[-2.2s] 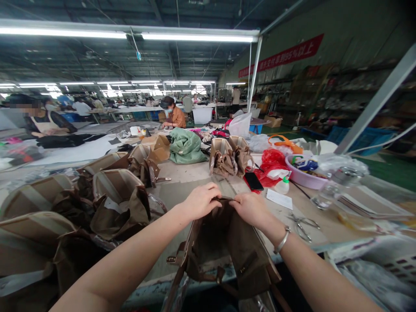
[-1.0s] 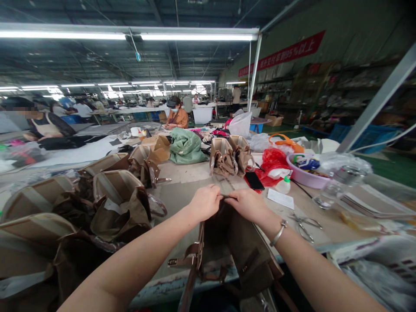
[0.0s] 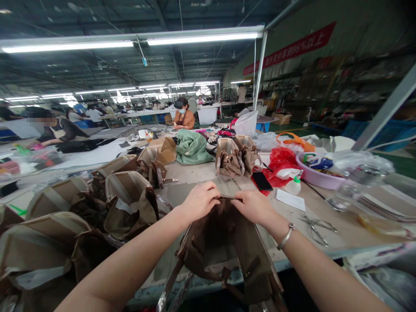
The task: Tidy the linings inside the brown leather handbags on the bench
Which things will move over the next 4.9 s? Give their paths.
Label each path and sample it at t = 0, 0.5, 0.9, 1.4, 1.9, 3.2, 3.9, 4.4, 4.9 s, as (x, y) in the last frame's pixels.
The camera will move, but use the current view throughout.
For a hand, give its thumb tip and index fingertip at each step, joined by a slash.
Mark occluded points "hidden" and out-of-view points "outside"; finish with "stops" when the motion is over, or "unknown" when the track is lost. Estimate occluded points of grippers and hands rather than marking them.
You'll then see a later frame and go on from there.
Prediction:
brown leather handbag: (224, 247) (227, 247) (228, 246) (228, 246) (229, 245) (232, 243) (231, 244) (234, 244) (227, 242)
left hand: (219, 202)/(218, 200) (222, 199)/(222, 199) (224, 199)/(225, 200) (225, 200)/(228, 198) (225, 197)/(224, 198) (226, 195)/(226, 196) (228, 198)/(227, 198) (227, 197)/(225, 199) (222, 200)/(224, 194)

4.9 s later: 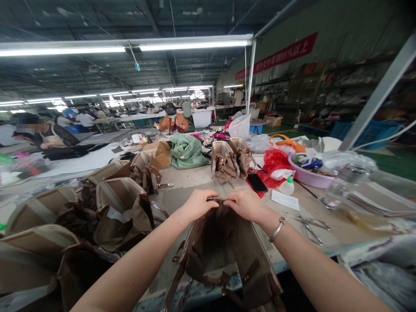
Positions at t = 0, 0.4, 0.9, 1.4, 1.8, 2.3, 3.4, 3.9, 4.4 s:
left hand: (218, 205)/(220, 198) (218, 202)/(220, 199) (218, 201)/(217, 199) (214, 199)/(212, 202) (213, 198)/(211, 200) (217, 200)/(220, 195) (216, 199)/(219, 202) (218, 202)/(225, 197) (221, 200)/(223, 203)
right hand: (225, 202)/(231, 206) (226, 202)/(233, 206) (227, 200)/(233, 204) (226, 200)/(233, 204) (220, 198)/(226, 202) (221, 198)/(224, 201) (231, 200)/(232, 208) stops

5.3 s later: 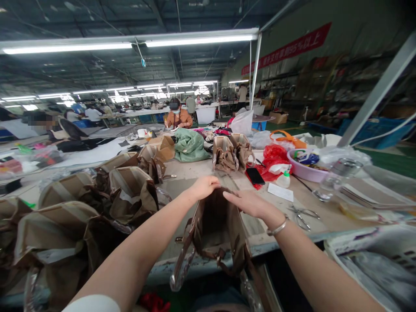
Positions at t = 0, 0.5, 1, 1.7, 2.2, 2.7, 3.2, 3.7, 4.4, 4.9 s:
brown leather handbag: (218, 229) (238, 230) (249, 230) (249, 231) (272, 218) (275, 225) (322, 257) (385, 293) (413, 310) outside
left hand: (219, 186)/(220, 190) (184, 205)/(194, 198) outside/(256, 270) outside/(281, 302) (241, 152)/(242, 157) (229, 157)/(235, 163) (263, 164)/(270, 170) (353, 175)/(363, 184) outside outside
right hand: (224, 197)/(230, 207) (252, 204)/(257, 220) (275, 218)/(271, 223) (298, 225)/(278, 225) (302, 233)/(287, 229) (340, 251)/(314, 231) (349, 261)/(332, 247) (395, 300)/(378, 290) outside outside

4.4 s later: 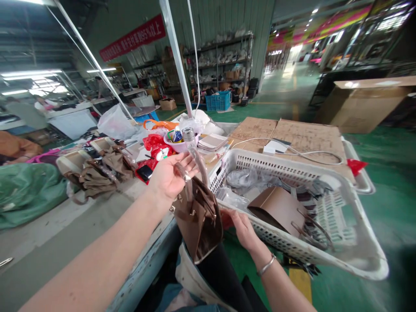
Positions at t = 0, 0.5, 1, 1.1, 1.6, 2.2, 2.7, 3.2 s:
brown leather handbag: (198, 220) (211, 213) (198, 215) (196, 216) (193, 218) (194, 230) stops
left hand: (184, 157)/(189, 150) (172, 170)/(182, 159) (131, 205)/(134, 198) (132, 208)/(136, 199) (130, 231)/(132, 222) (140, 264)/(137, 256) (143, 272)/(138, 265) (141, 267)/(137, 262)
right hand: (232, 211)/(218, 212) (228, 213)/(223, 211) (216, 232)/(214, 227) (215, 232)/(213, 228) (215, 237)/(213, 233) (213, 251)/(217, 258) (218, 250)/(222, 262) (223, 253)/(219, 257)

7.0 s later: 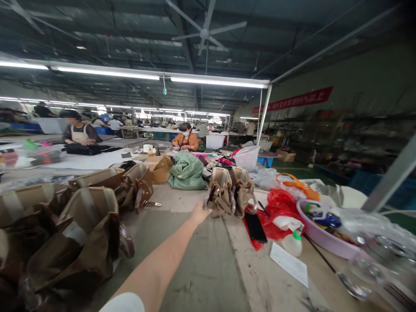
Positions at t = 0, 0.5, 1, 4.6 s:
brown leather handbag: (220, 192) (222, 188) (193, 257) (202, 218)
left hand: (211, 211)/(204, 201) (207, 177)/(206, 185) (179, 159)/(180, 165) (187, 223)/(193, 213)

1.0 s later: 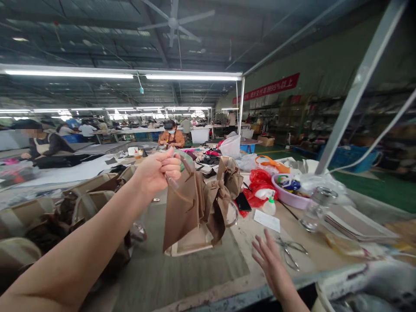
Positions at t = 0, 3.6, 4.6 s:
brown leather handbag: (194, 211) (200, 202) (202, 213)
left hand: (174, 151)/(175, 155) (185, 205)/(189, 197) (185, 212)/(184, 210)
right hand: (263, 240)/(265, 232) (185, 218)/(187, 216) (199, 203)/(205, 207)

